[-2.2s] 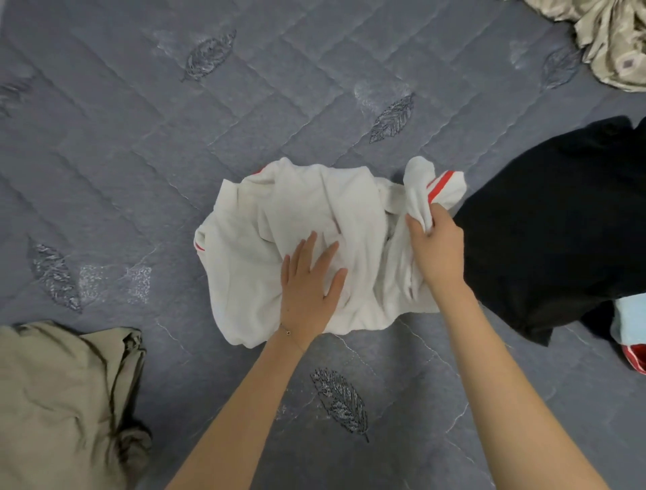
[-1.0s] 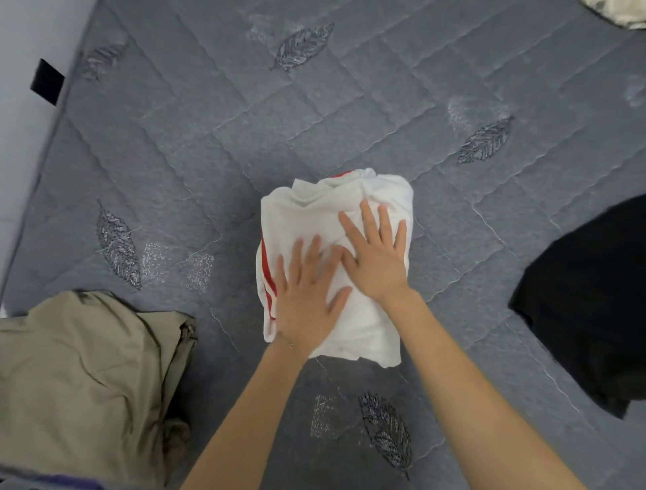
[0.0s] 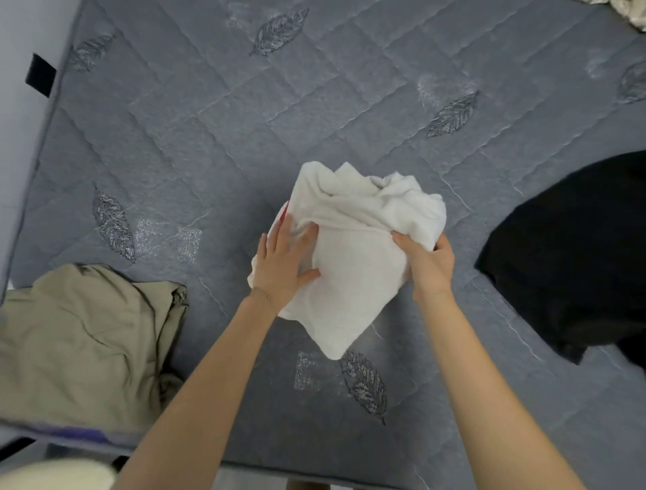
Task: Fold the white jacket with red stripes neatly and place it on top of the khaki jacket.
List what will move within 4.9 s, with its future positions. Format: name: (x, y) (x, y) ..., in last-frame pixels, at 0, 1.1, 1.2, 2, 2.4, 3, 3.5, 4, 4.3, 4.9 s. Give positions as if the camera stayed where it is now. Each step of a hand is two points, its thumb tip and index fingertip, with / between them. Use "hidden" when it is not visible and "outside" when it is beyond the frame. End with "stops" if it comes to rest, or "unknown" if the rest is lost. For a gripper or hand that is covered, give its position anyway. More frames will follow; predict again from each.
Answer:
white jacket with red stripes: (348, 253) (352, 276) (352, 275) (350, 274) (355, 277) (356, 307) (340, 336) (104, 421) outside (14, 373)
left hand: (320, 266)/(309, 220) (266, 235)/(265, 260) (268, 227)/(260, 256) (265, 231)/(271, 243) (287, 255)/(263, 274) (302, 290)/(289, 302) (298, 324)/(282, 312) (91, 368)/(91, 344) outside outside
right hand: (395, 233)/(413, 223) (417, 204)/(423, 227) (422, 203)/(428, 226) (421, 210)/(421, 228) (385, 236)/(402, 240) (395, 287)/(400, 286) (378, 307)/(390, 304) (210, 352)/(233, 347) (33, 403)/(72, 389) (87, 338)/(107, 338)

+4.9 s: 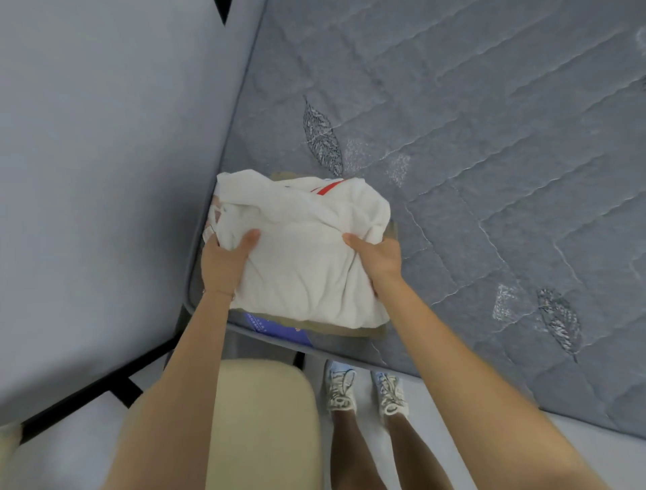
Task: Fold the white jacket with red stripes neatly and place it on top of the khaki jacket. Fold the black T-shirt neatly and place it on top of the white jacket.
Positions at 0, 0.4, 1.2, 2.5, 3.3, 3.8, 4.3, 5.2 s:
white jacket with red stripes: (301, 253) (304, 248) (286, 245) stops
black shorts with yellow print: outside outside outside outside outside outside outside (545, 272)
left hand: (258, 229)/(240, 229) (264, 232)/(224, 217) outside outside outside outside outside outside
right hand: (343, 235)/(354, 239) (353, 234)/(401, 203) outside outside outside outside outside outside

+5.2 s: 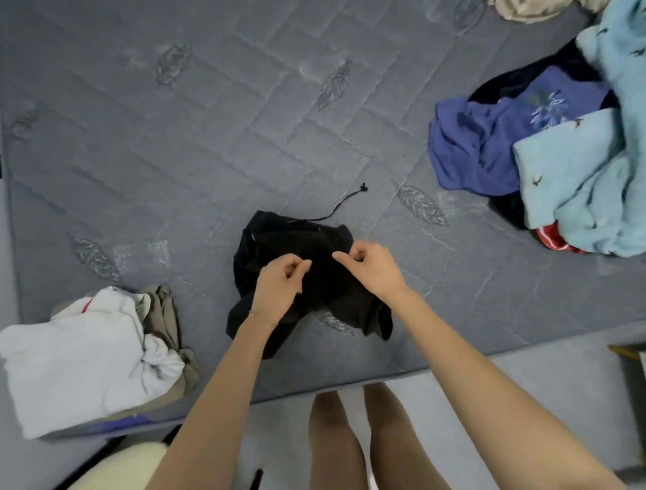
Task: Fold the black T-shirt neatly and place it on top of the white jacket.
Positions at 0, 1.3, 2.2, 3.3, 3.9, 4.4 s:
black shorts with yellow print: (308, 278) (309, 273) (300, 261) (301, 273) (306, 278) (314, 275)
left hand: (306, 260)/(306, 271) (228, 208)/(232, 214) (164, 206)/(174, 216) (188, 255)/(194, 261) (227, 295)/(227, 295) (234, 275)/(230, 277)
right hand: (335, 253)/(356, 265) (327, 219)/(338, 228) (356, 167)/(360, 168) (337, 246)/(340, 216) (336, 251)/(335, 248) (304, 242)/(306, 238)

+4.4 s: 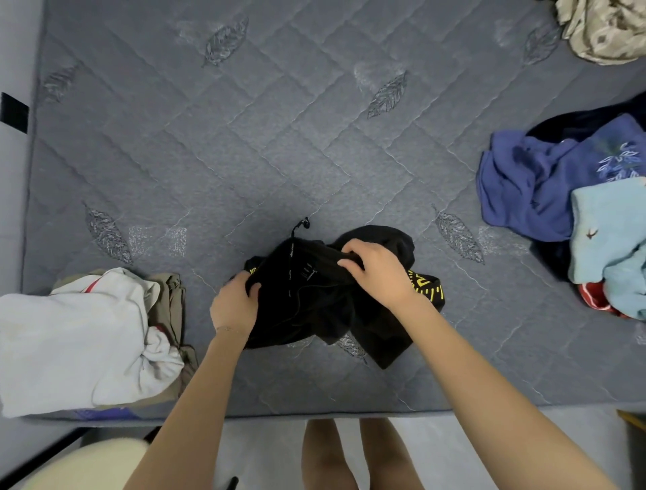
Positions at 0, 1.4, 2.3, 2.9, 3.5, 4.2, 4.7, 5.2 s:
black shorts with yellow print: (338, 293) (321, 294) (325, 288) (316, 273) (320, 200) (330, 259) (346, 236) (366, 247)
left hand: (255, 281)/(250, 281) (206, 302)/(207, 288) (226, 309)/(225, 306) (134, 205)/(137, 206) outside (261, 91)/(261, 37) (331, 104)/(305, 45) (314, 152)/(342, 146)
right hand: (340, 259)/(342, 255) (361, 259)/(359, 227) (375, 245)/(375, 228) (440, 164)/(440, 157) outside (361, 94)/(357, 83) outside/(383, 55) (375, 191)/(378, 174)

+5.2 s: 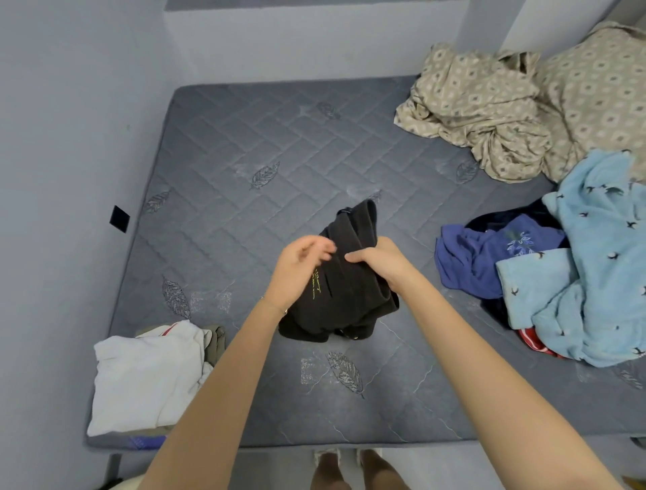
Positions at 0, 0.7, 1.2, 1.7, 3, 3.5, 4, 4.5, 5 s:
black shorts with yellow print: (343, 281) (342, 305) (353, 321) (351, 325) (349, 322) (351, 322) (347, 321) stops
left hand: (322, 246)/(332, 244) (341, 242)/(331, 251) (353, 314)/(348, 297) (325, 329)/(318, 310) (267, 323)/(264, 314) (291, 336)/(289, 345) (271, 340)/(273, 338) (277, 342)/(275, 343) (282, 353)/(278, 352)
right hand: (346, 259)/(347, 253) (376, 295)/(371, 286) (421, 321)/(423, 317) (376, 322)/(386, 299) (337, 302)/(332, 307) (312, 304)/(324, 286) (309, 307)/(310, 304) (282, 306)/(278, 292) (285, 293)/(289, 295)

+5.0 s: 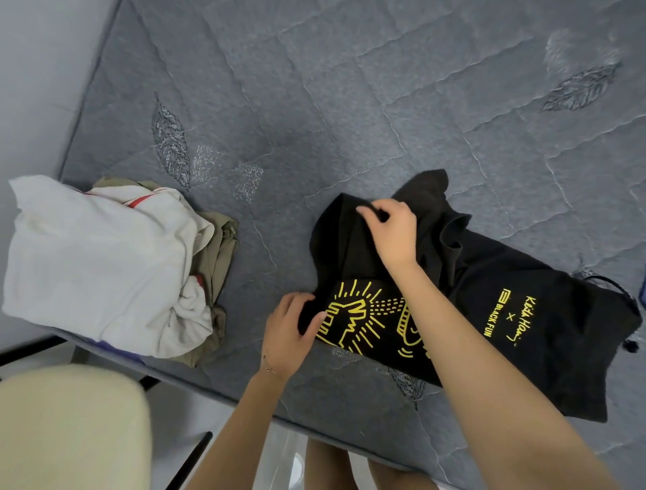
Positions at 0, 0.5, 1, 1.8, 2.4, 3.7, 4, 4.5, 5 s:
black shorts with yellow print: (459, 303) (463, 307) (473, 310) (484, 317) (462, 314) (469, 324) (460, 321) (462, 321) (466, 323)
left hand: (323, 311)/(314, 299) (297, 320)/(294, 315) (384, 269)/(372, 230) (396, 230)/(368, 220) (329, 195)/(329, 217) (309, 302)/(315, 322) (290, 316)/(296, 345) (323, 319)/(305, 293) (431, 323)/(427, 287)
right hand: (359, 208)/(363, 215) (389, 198)/(390, 186) (450, 240)/(496, 216) (345, 321)/(335, 305) (376, 327)/(374, 318) (460, 361)/(493, 330) (457, 360)/(492, 330) (476, 356)/(518, 331) (526, 368)/(578, 351)

